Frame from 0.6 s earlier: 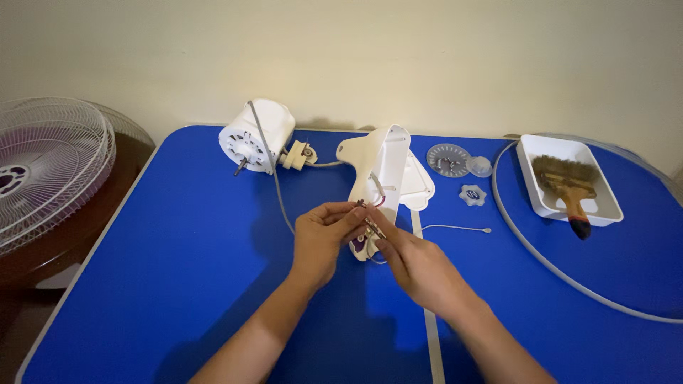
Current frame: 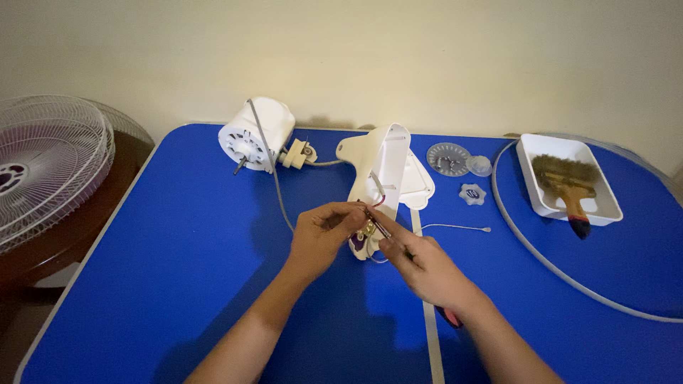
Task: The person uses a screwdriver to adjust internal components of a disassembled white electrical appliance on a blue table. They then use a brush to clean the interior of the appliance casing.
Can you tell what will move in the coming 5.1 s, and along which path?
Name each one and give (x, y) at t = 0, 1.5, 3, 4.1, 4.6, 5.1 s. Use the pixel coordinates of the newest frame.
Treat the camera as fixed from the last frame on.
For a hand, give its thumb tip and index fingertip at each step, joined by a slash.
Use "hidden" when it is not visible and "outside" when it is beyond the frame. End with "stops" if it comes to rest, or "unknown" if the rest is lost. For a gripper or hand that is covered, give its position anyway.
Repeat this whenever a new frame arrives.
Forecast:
white plastic fan casing with wiring: (379, 187) (379, 187) (368, 196) stops
red and black screwdriver: (414, 269) (429, 292) (435, 222) (430, 214) stops
left hand: (359, 214)/(367, 210) (363, 222)/(369, 216) (357, 207)/(348, 180) stops
right hand: (380, 244)/(372, 204) (382, 246)/(372, 208) (384, 192)/(370, 170) (379, 193)/(358, 168) stops

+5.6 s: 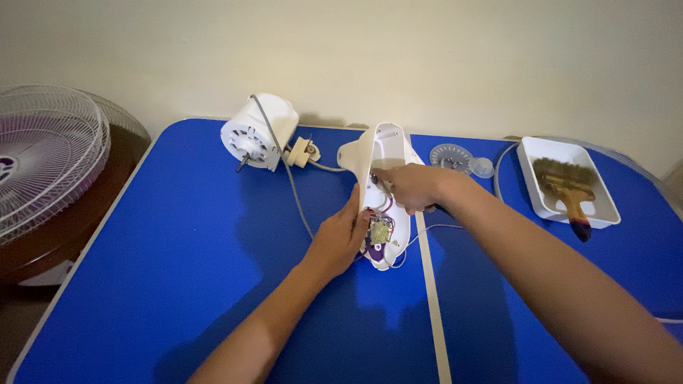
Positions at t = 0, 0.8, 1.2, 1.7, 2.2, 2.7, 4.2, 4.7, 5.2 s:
red and black screwdriver: (431, 205) (467, 189) (486, 181) (470, 167) (466, 170) (468, 180) (458, 184) (450, 196) (460, 197)
left hand: (366, 212)/(356, 180) (366, 211)/(355, 181) (365, 212)/(355, 181) (366, 212)/(355, 181) (365, 211)/(355, 180) (364, 212)/(352, 181) (356, 211)/(347, 182) (357, 214)/(347, 183) (361, 224)/(353, 191)
right hand: (407, 201)/(372, 171) (396, 185)/(371, 174) (411, 190)/(395, 168) (404, 180)/(403, 178) (396, 176)/(388, 174) (387, 177)/(378, 173) (484, 146)/(477, 143) (437, 199)/(440, 193) (440, 202)/(452, 186)

